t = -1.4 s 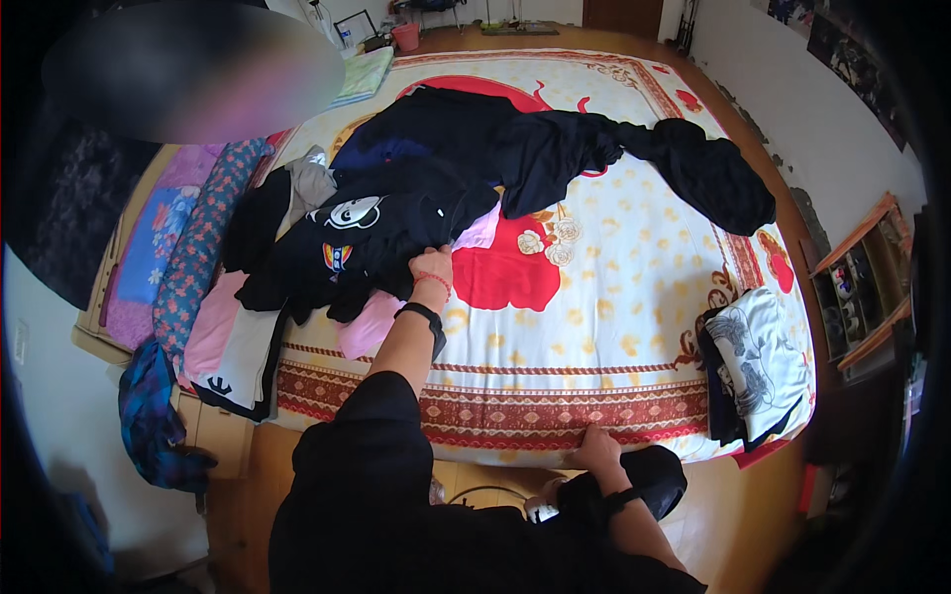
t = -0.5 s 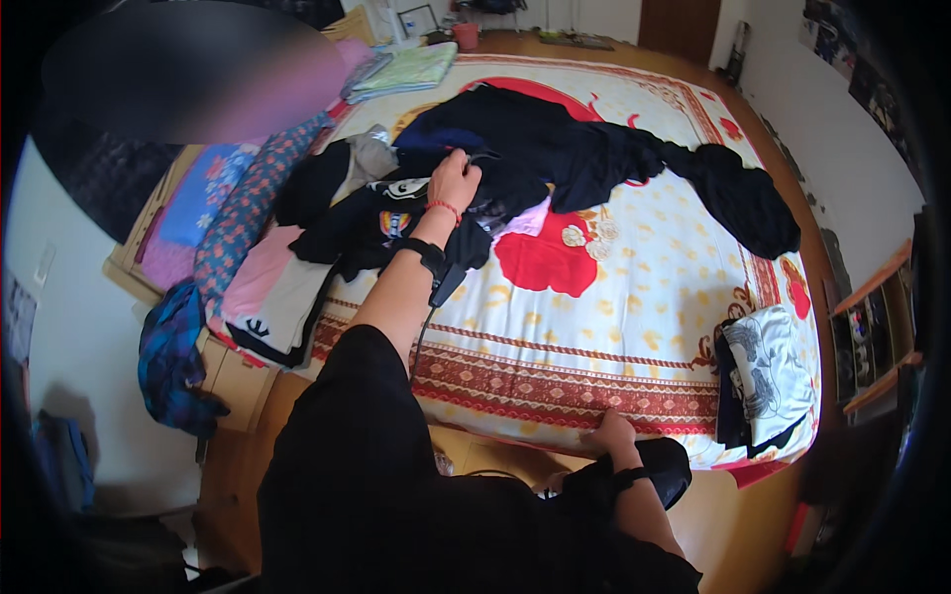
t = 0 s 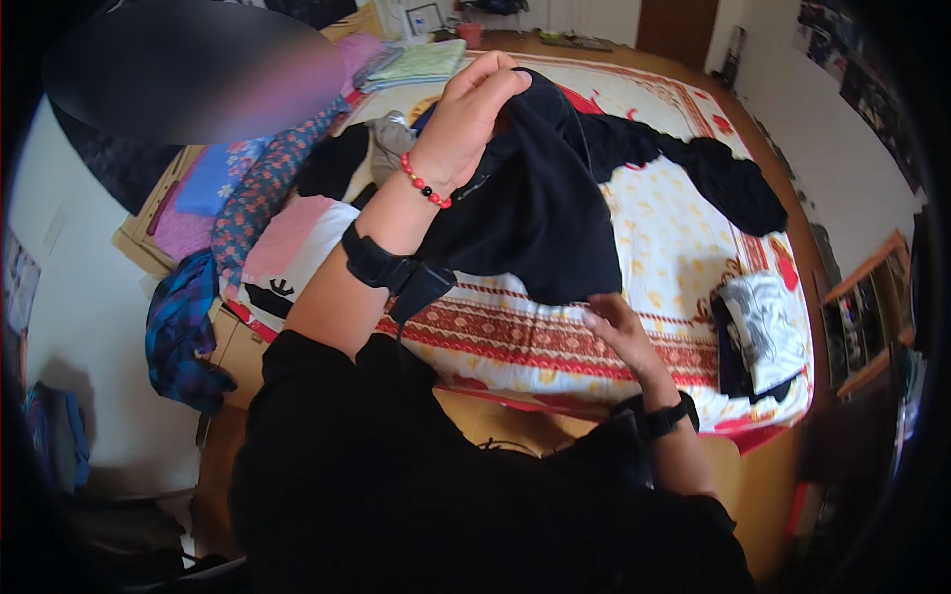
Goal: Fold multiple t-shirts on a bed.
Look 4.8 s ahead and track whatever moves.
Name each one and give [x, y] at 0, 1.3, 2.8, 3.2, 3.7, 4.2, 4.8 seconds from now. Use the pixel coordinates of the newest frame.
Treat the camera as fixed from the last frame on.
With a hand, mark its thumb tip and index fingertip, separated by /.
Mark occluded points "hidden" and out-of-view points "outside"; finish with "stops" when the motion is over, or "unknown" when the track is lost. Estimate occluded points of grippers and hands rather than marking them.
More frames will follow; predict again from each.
plain dark navy t-shirt: [538, 208] [676, 257] [534, 287] [542, 284] [567, 282] [572, 286] [562, 288]
left hand: [523, 77]/[518, 87] [674, 110]/[717, 111] [454, 325]/[449, 325] [431, 326]/[430, 323] [429, 323]/[429, 317] [421, 311]/[422, 310] [355, 266]/[371, 265]
right hand: [589, 318]/[593, 302] [831, 313]/[813, 282] [664, 354]/[678, 356] [625, 345]/[625, 357] [693, 282]/[708, 278] [704, 345]/[708, 346] [770, 343]/[766, 341]

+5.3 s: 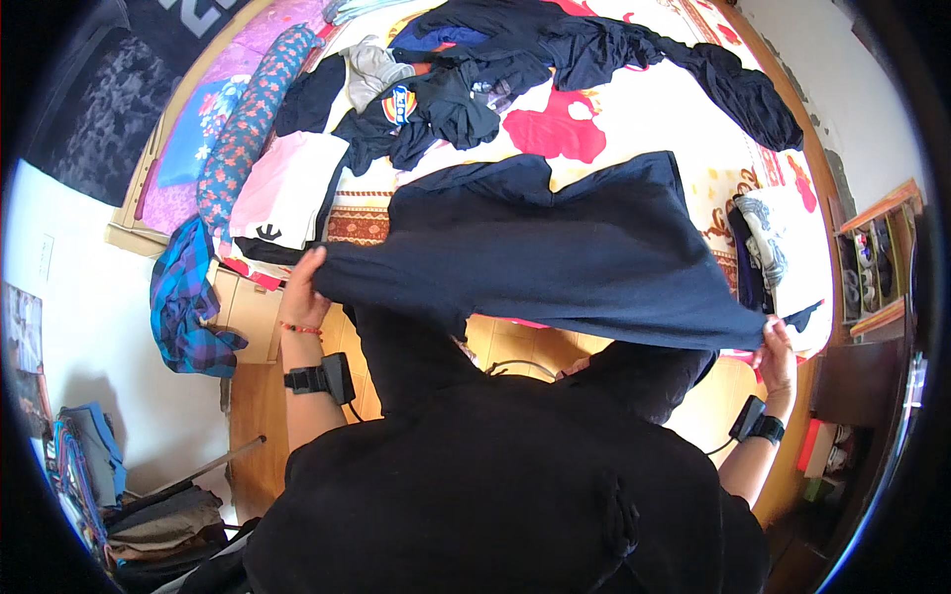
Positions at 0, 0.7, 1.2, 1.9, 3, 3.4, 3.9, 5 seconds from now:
plain dark navy t-shirt: [542, 249] [511, 68] [554, 233] [558, 238] [555, 201] [571, 210] [574, 225] [574, 225]
left hand: [322, 249]/[336, 244] [267, 77]/[284, 63] [423, 284]/[417, 276] [447, 308]/[458, 307] [443, 272]/[429, 259] [458, 277]/[448, 261] [623, 282]/[635, 269] [582, 300]/[585, 307]
right hand: [768, 324]/[766, 318] [880, 217]/[873, 193] [753, 319]/[751, 319] [763, 275]/[761, 271] [700, 293]/[697, 295] [688, 292]/[689, 296] [634, 261]/[606, 262] [582, 294]/[568, 317]

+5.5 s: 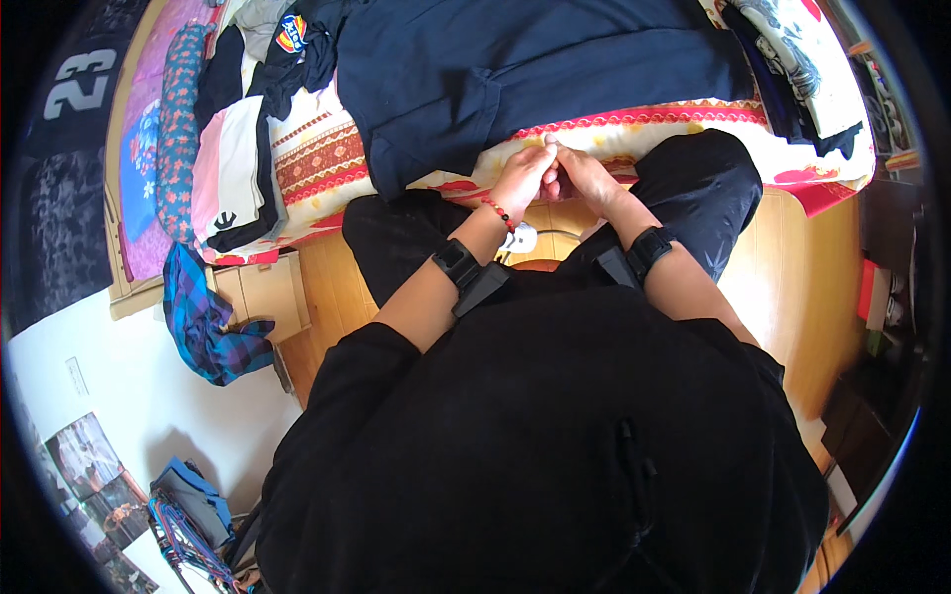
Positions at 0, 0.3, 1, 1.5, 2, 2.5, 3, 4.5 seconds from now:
left hand: [553, 149]/[559, 162] [555, 147]/[562, 154] [560, 143]/[561, 146] [557, 144]/[557, 152] [560, 143]/[560, 151] [558, 143]/[563, 154] [548, 134]/[563, 154] [526, 155]/[540, 119]
right hand: [552, 139]/[553, 175] [554, 143]/[547, 174] [555, 141]/[531, 158] [550, 148]/[532, 169] [552, 144]/[532, 168] [550, 151]/[539, 173] [552, 148]/[540, 163] [594, 161]/[570, 147]

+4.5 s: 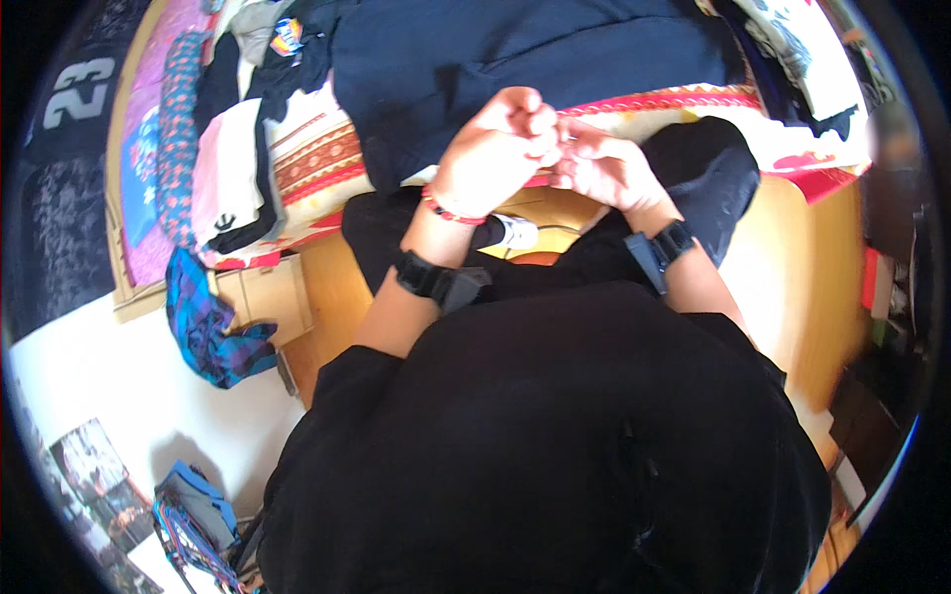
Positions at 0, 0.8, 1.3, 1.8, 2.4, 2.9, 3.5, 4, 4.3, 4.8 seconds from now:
left hand: [515, 140]/[529, 104] [543, 145]/[547, 126] [543, 144]/[549, 127] [544, 145]/[548, 127] [541, 141]/[546, 127] [552, 141]/[556, 134] [555, 142]/[556, 139] [542, 137]/[538, 139] [537, 135]/[532, 134] [524, 128]/[518, 132]
right hand: [586, 147]/[562, 134] [607, 151]/[572, 132] [596, 151]/[572, 132] [599, 152]/[567, 130] [590, 155]/[563, 129] [589, 134]/[573, 135] [585, 137]/[570, 138] [578, 121]/[568, 140] [581, 120]/[539, 130] [578, 133]/[572, 134]

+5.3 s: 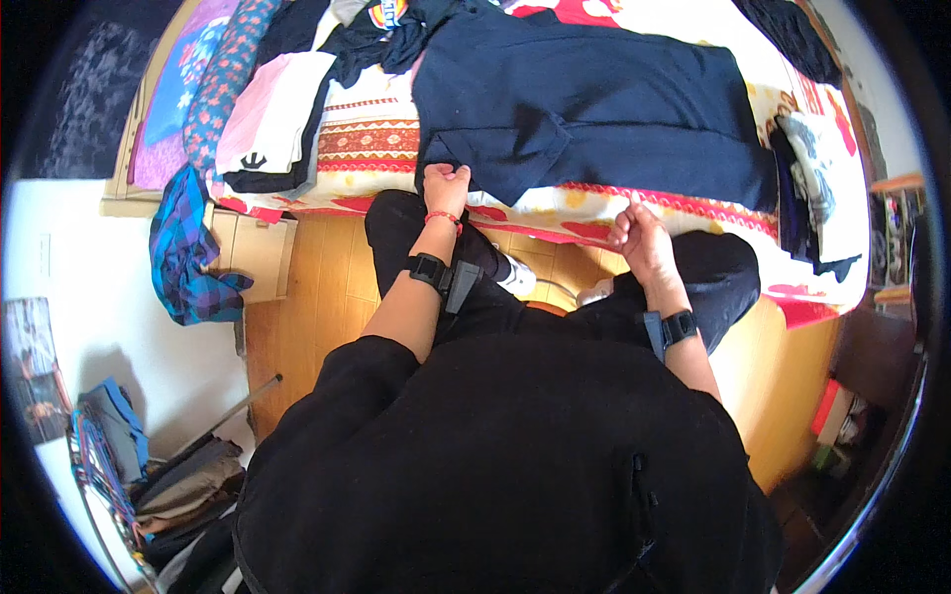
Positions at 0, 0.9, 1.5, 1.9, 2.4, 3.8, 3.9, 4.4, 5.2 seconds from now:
plain dark navy t-shirt: [587, 116] [562, 117] [543, 120] [559, 120] [598, 119] [593, 120] [596, 125] stops
left hand: [468, 168]/[456, 171] [455, 194]/[462, 201] [440, 200]/[445, 199] [451, 191]/[434, 191] [445, 172]/[431, 172] [431, 179]/[402, 172] [443, 173]/[406, 167] [447, 177]/[408, 169] [535, 123]/[534, 118]
right hand: [634, 203]/[628, 213] [570, 174]/[575, 177] [564, 105]/[558, 101] [677, 168]/[679, 153] [760, 184]/[775, 179] [753, 184]/[768, 187] [761, 182]/[775, 192] [771, 196]/[780, 194] [697, 188]/[710, 184]

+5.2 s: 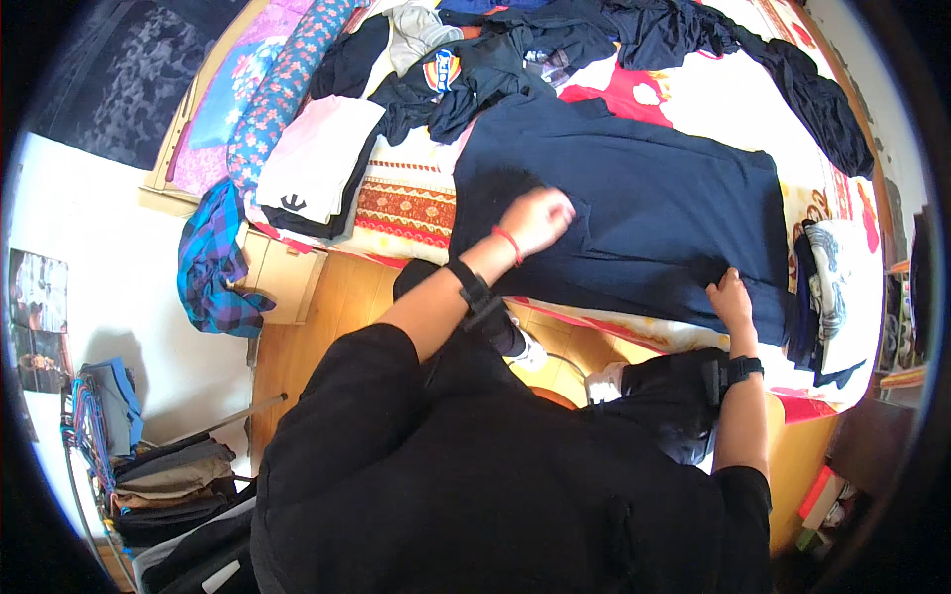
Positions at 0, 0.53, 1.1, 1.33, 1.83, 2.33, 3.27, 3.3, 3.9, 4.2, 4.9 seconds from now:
plain dark navy t-shirt: [624, 215] [636, 213] [626, 222] [616, 228] [611, 227] [594, 228] [616, 235] stops
left hand: [564, 216]/[564, 210] [544, 102]/[509, 99] [520, 191]/[534, 183] [508, 217]/[519, 207] [494, 165]/[499, 188] [482, 137]/[494, 142] [486, 164]/[489, 163] [486, 163]/[489, 163] [480, 164]/[484, 172] [478, 163]/[480, 171] [473, 164]/[470, 162]
right hand: [713, 285]/[727, 281] [705, 285]/[725, 279] [707, 284]/[727, 279] [711, 278]/[727, 278] [601, 141]/[615, 138] [634, 203]/[623, 198] [731, 166]/[740, 181] [739, 163]/[750, 178] [764, 162]/[765, 172] [780, 236]/[771, 235] [771, 223]/[770, 223]

